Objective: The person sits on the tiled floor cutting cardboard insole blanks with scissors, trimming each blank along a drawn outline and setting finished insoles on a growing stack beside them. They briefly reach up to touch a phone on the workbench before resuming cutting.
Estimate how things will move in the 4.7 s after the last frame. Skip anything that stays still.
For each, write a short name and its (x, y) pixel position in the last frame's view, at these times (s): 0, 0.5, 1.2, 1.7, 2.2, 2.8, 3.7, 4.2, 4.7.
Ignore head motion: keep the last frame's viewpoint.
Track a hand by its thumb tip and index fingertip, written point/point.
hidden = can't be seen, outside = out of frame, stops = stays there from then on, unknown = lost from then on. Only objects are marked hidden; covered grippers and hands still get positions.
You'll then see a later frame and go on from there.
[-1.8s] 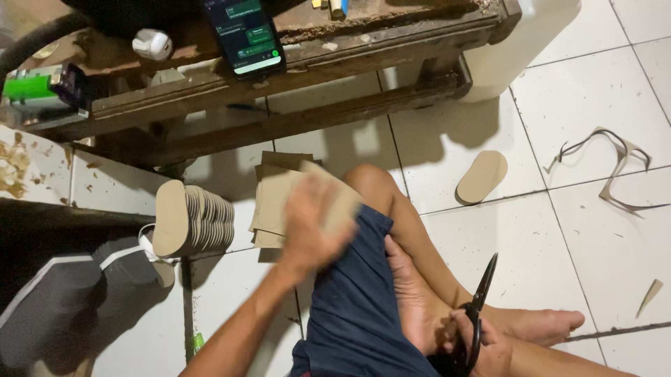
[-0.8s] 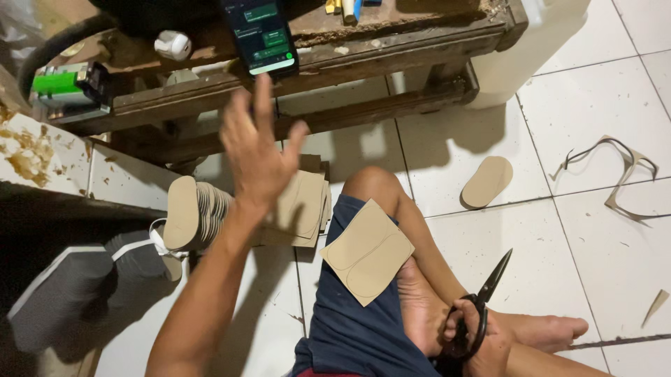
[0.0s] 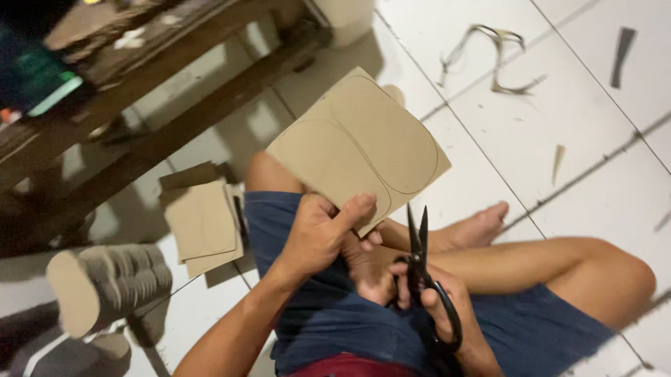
black scissors: (418, 264) (420, 276) (415, 283) (420, 292) (426, 280) (429, 291) (423, 294) stops
cardboard sheet with drawn insole outlines: (360, 150) (389, 172) (389, 198) (396, 215) (407, 239) (413, 250) (410, 269) (407, 271) (402, 272)
left hand: (366, 198)/(377, 211) (394, 226)/(397, 251) (384, 224)/(388, 243) (392, 244)/(395, 271) (396, 247)/(401, 264) (387, 235)/(388, 264) (387, 251)/(392, 264) (395, 257)/(405, 263) (397, 264)/(397, 279)
right hand: (428, 297)/(395, 272) (418, 309)/(397, 262) (398, 305)/(405, 295) (396, 304)/(406, 290) (416, 306)/(419, 280) (408, 305)/(407, 293) (408, 308)/(408, 308) (406, 312)/(407, 299) (408, 319)/(416, 317)

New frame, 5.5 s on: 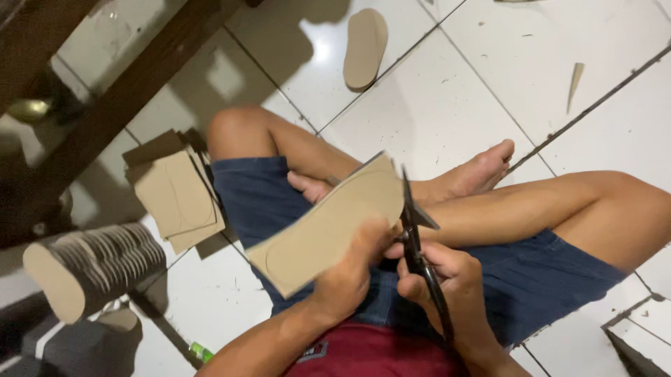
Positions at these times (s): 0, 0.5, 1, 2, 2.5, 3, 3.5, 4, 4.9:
black scissors: (413, 243) (419, 253) (416, 256) (414, 262) (412, 272) (414, 279) (418, 279) (428, 280) (431, 276)
cardboard sheet with drawn insole outlines: (421, 217) (345, 183) (395, 186) (393, 203) (393, 213) (402, 192) (410, 206) (418, 219) (392, 183)
tan insole with gray backing: (327, 225) (332, 232) (327, 232) (323, 209) (335, 201) (352, 213) (369, 236) (381, 242) (398, 283)
left hand: (375, 217)/(381, 198) (375, 222)/(392, 216) (368, 225)/(385, 230) (366, 236)/(359, 244) (341, 211)/(340, 233) (360, 223)/(360, 239) (374, 236)/(375, 250) (388, 240)/(395, 232) (387, 243)/(404, 230)
right hand: (400, 281)/(395, 257) (416, 292)/(393, 258) (410, 293)/(392, 256) (420, 309)/(395, 273) (418, 315)/(389, 268) (422, 323)/(393, 276) (390, 299)/(389, 273) (404, 297)/(403, 284) (399, 279)/(391, 263)

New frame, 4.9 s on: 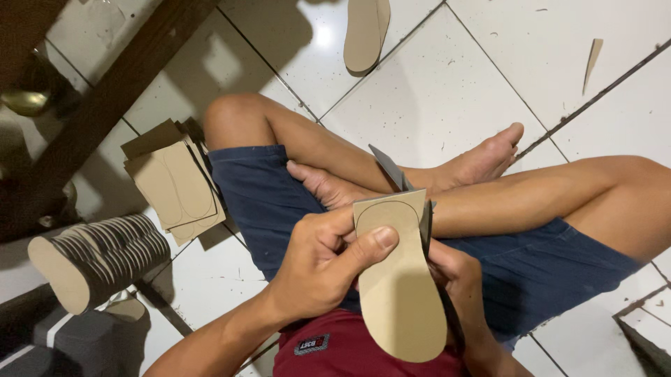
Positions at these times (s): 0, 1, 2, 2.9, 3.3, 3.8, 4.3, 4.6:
black scissors: (434, 267) (415, 260) (416, 245) (415, 251) (415, 254) (412, 248) (459, 215) (456, 207)
cardboard sheet with drawn insole outlines: (392, 173) (400, 177) (393, 148) (389, 143) (387, 145) (384, 144) (382, 127) (382, 127)
tan insole with gray backing: (398, 275) (355, 288) (331, 231) (322, 209) (325, 202) (328, 191) (399, 207) (403, 201)
left hand: (387, 235)/(406, 221) (375, 244)/(393, 247) (369, 216)/(391, 210) (370, 216)/(370, 222) (371, 222)/(371, 221) (363, 213)/(360, 219) (370, 180)/(376, 150) (392, 197)/(404, 180)
right hand: (402, 270)/(393, 253) (395, 290)/(402, 276) (417, 285)/(394, 255) (416, 291)/(398, 258) (426, 303)/(390, 259) (398, 291)/(412, 279) (420, 237)/(426, 219) (421, 231)/(421, 217)

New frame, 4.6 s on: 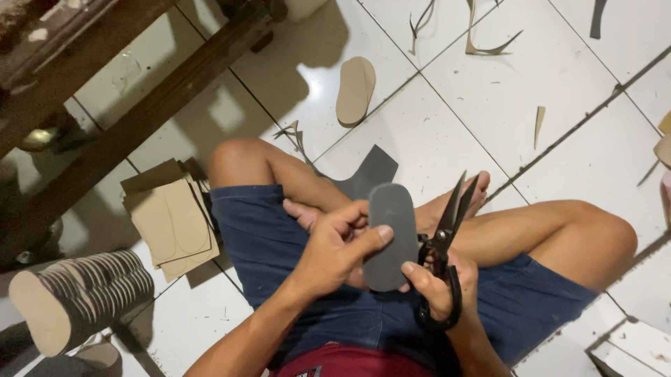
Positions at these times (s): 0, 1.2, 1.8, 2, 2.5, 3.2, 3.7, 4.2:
black scissors: (439, 243) (425, 233) (423, 258) (425, 238) (425, 259) (443, 239) (432, 230) (445, 146)
tan insole with gray backing: (391, 237) (385, 219) (402, 229) (400, 236) (391, 255) (407, 217) (395, 227) (406, 117)
left hand: (382, 232)/(392, 217) (377, 224)/(387, 207) (387, 222)/(395, 210) (388, 225)/(394, 216) (383, 237)/(393, 224) (373, 222)/(371, 186) (370, 215)/(386, 199) (381, 180)/(375, 155)
right hand: (409, 266)/(408, 253) (426, 243)/(402, 250) (406, 248)/(386, 257) (418, 248)/(400, 242) (408, 269)/(410, 252) (409, 256)/(409, 243) (411, 256)/(403, 249) (414, 150)/(418, 152)

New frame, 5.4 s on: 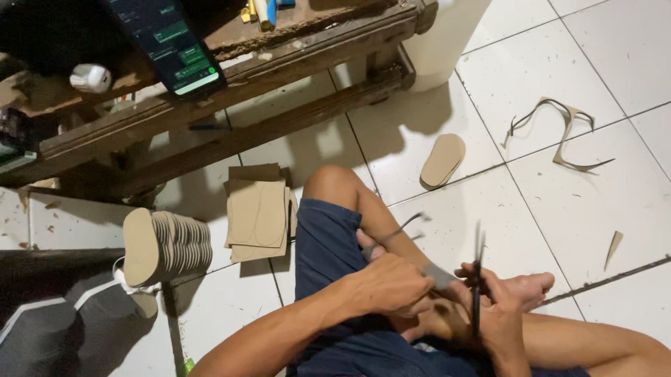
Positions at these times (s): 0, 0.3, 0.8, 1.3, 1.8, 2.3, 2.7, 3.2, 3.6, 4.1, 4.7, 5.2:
black scissors: (476, 278) (474, 298) (458, 319) (459, 365) (462, 357) (460, 356) (454, 353) (447, 346) (445, 342) (450, 327) (456, 322) (449, 325)
cardboard sheet with drawn insole outlines: (435, 275) (431, 319) (419, 263) (450, 315) (451, 319) (449, 332) (437, 341) (420, 334) (404, 324) (388, 284) (395, 275) (401, 266)
left hand: (423, 305)/(417, 290) (436, 267)/(440, 240) (415, 238)/(423, 232) (455, 281)/(450, 290) (453, 283)/(444, 296) (453, 292)/(451, 305) (447, 300)/(411, 322) (443, 306)/(411, 320) (439, 305)/(378, 290) (445, 250)/(443, 257) (426, 283)/(433, 293) (429, 281)/(432, 300)
right hand: (453, 288)/(461, 269) (452, 311)/(455, 302) (452, 337)/(436, 335) (432, 339)/(430, 309) (433, 344)/(436, 330) (437, 343)/(435, 330) (429, 349)/(429, 333) (428, 361)/(424, 331) (425, 361)/(428, 351) (436, 359)/(425, 340) (460, 360)/(427, 316) (453, 365)/(431, 345)

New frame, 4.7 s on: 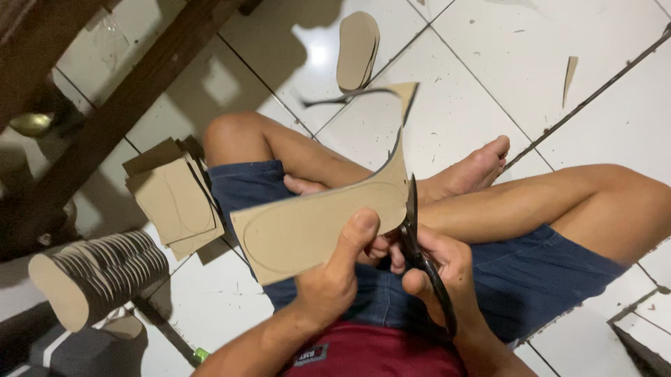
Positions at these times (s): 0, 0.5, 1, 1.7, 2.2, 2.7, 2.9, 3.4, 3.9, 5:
black scissors: (409, 239) (409, 239) (407, 241) (403, 250) (404, 254) (417, 273) (425, 277) (430, 274) (426, 272) (410, 263)
cardboard sheet with drawn insole outlines: (320, 225) (321, 215) (313, 201) (315, 185) (334, 182) (350, 203) (365, 216) (379, 242) (382, 261) (355, 281)
left hand: (361, 216)/(374, 222) (361, 215)/(374, 230) (362, 216)/(355, 243) (359, 225)/(359, 228) (343, 202)/(351, 215) (359, 218)/(363, 238) (368, 230)/(374, 250) (363, 233)/(380, 221) (370, 242)/(384, 243) (358, 253)/(378, 250)
right hand: (413, 282)/(385, 239) (414, 282)/(402, 260) (411, 288)/(391, 258) (408, 301)/(389, 262) (404, 300)/(397, 276) (390, 287)/(395, 275) (390, 283)/(392, 263) (402, 279)/(397, 257) (402, 273)/(397, 263) (390, 290)/(396, 277)

